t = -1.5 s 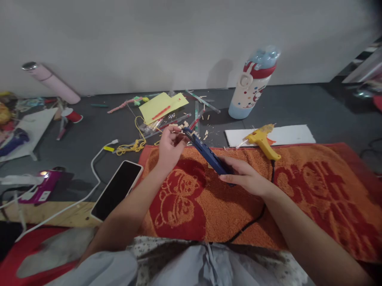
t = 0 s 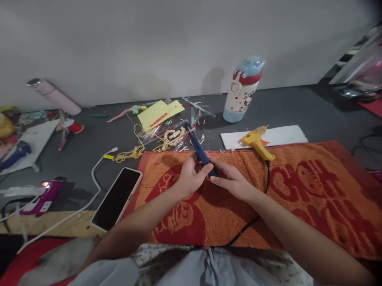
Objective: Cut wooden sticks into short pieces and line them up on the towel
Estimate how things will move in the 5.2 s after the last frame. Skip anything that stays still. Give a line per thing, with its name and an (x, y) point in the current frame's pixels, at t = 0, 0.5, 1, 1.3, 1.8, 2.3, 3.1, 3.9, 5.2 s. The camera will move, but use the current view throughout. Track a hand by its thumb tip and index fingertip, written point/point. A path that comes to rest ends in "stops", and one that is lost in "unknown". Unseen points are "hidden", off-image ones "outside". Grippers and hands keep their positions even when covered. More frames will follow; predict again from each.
blue cutting pliers: (201, 153) (210, 149) (205, 155) (208, 156) (229, 138) (227, 137) (225, 138) (225, 139) (207, 160)
thin wooden stick: (181, 136) (189, 131) (182, 141) (183, 141) (197, 155) (199, 157) (199, 156) (199, 157) (184, 144)
left hand: (213, 165)/(207, 157) (201, 152)/(194, 142) (184, 145)/(187, 142) (183, 146)/(188, 144) (198, 156)/(199, 155) (200, 157)/(201, 157) (199, 157)/(201, 157) (198, 157)/(202, 157) (186, 144)/(186, 146)
right hand: (208, 177)/(199, 160) (215, 165)/(208, 157) (213, 172)/(207, 157) (216, 173)/(207, 158) (236, 150)/(225, 155) (235, 149)/(227, 156) (233, 150)/(224, 158) (232, 152)/(223, 157) (215, 178)/(207, 158)

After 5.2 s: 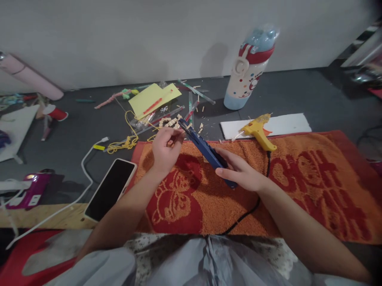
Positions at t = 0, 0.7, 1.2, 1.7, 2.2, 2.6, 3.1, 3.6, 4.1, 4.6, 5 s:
blue cutting pliers: (205, 152) (203, 149) (202, 148) (206, 150) (203, 148) (206, 143) (204, 147) (201, 148) stops
thin wooden stick: (180, 134) (179, 133) (179, 133) (181, 134) (179, 132) (184, 123) (181, 124) (181, 126) (180, 128) stops
left hand: (182, 134)/(182, 136) (181, 134)/(181, 135) (180, 134)/(182, 136) (181, 135)/(184, 138) (180, 134)/(182, 133) (205, 156)/(195, 161) (214, 160)/(209, 147) (214, 160)/(207, 151) (213, 162)/(205, 151) (212, 158)/(205, 153) (213, 158)/(204, 151)
right hand: (213, 170)/(205, 149) (213, 167)/(205, 150) (212, 166)/(205, 151) (213, 166)/(205, 151) (211, 163)/(204, 150) (211, 161)/(204, 148) (209, 167)/(198, 152) (205, 168)/(196, 150) (204, 169)/(196, 152) (204, 168)/(195, 153) (203, 170)/(193, 154)

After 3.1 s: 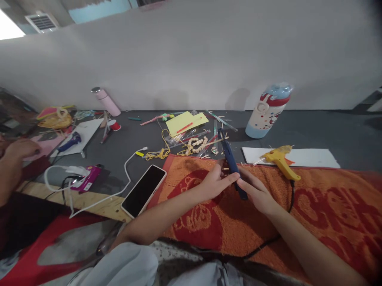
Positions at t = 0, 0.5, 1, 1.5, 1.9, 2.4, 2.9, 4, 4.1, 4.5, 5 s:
thin wooden stick: (214, 142) (213, 144) (212, 145) (211, 145) (211, 145) (210, 145) (210, 145) (212, 149) stops
left hand: (241, 174)/(235, 164) (241, 174)/(232, 167) (240, 175)/(231, 167) (238, 172)/(230, 169) (239, 172)/(230, 167) (238, 174)/(228, 165) (240, 175)/(230, 166) (213, 150)/(211, 154) (214, 148)/(209, 157) (217, 152)/(213, 154) (217, 154)/(212, 156)
right hand: (235, 179)/(224, 167) (232, 180)/(223, 165) (231, 181)/(222, 167) (231, 180)/(221, 168) (229, 182)/(219, 169) (228, 183)/(220, 167) (230, 184)/(222, 169) (237, 179)/(230, 168) (236, 180)/(230, 170) (237, 183)/(229, 172) (238, 185)/(228, 172)

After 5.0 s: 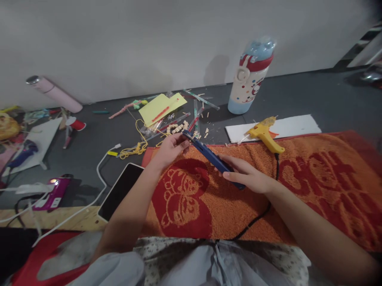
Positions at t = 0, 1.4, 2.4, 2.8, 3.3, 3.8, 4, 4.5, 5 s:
blue cutting pliers: (212, 157) (212, 156) (211, 154) (211, 153) (211, 153) (212, 153) (212, 153) (212, 153) (213, 145)
thin wooden stick: (188, 141) (190, 140) (189, 138) (189, 138) (190, 138) (189, 139) (189, 139) (189, 140) (193, 129)
left hand: (194, 142)/(190, 145) (188, 144)/(190, 150) (187, 142)/(189, 147) (188, 142)/(192, 144) (188, 142)/(192, 143) (186, 143)/(192, 145) (185, 143)/(190, 148) (187, 142)/(189, 149) (211, 154)/(205, 154)
right hand: (221, 173)/(211, 159) (219, 175)/(215, 157) (221, 171)/(213, 154) (221, 171)/(213, 154) (221, 170)/(213, 154) (221, 170)/(213, 155) (222, 170)/(214, 155) (222, 169)/(213, 156) (220, 163)/(212, 149)

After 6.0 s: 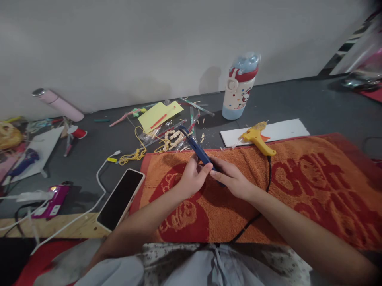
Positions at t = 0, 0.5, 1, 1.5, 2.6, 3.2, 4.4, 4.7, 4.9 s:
blue cutting pliers: (201, 153) (215, 142) (221, 140) (216, 148) (204, 162) (203, 162) (208, 160) stops
thin wooden stick: (181, 141) (198, 124) (207, 121) (196, 133) (182, 148) (181, 149) (183, 146) stops
left hand: (213, 163)/(207, 158) (196, 152)/(197, 148) (186, 149)/(188, 149) (191, 147)/(188, 141) (186, 150)/(185, 150) (185, 151)/(184, 150) (191, 147)/(188, 155) (188, 145)/(185, 156) (185, 147)/(186, 154)
right hand: (209, 171)/(201, 159) (218, 156)/(213, 156) (223, 153)/(221, 154) (218, 160)/(214, 154) (212, 179)/(205, 165) (212, 180)/(205, 168) (214, 177)/(208, 159) stops

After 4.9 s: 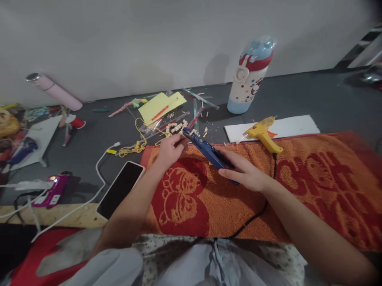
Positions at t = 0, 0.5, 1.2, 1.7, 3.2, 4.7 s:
blue cutting pliers: (210, 153) (210, 152) (209, 152) (208, 149) (205, 146) (211, 158)
thin wooden stick: (186, 137) (186, 137) (186, 137) (187, 134) (185, 129) (183, 141)
left hand: (187, 141)/(188, 148) (186, 141)/(189, 145) (184, 141)/(185, 150) (185, 138)/(184, 142) (217, 154)/(211, 149) (185, 144)/(187, 140)
right hand: (218, 171)/(211, 151) (218, 168)/(210, 153) (218, 166)/(211, 157) (217, 163)/(211, 156) (213, 163)/(205, 150) (222, 173)/(208, 161)

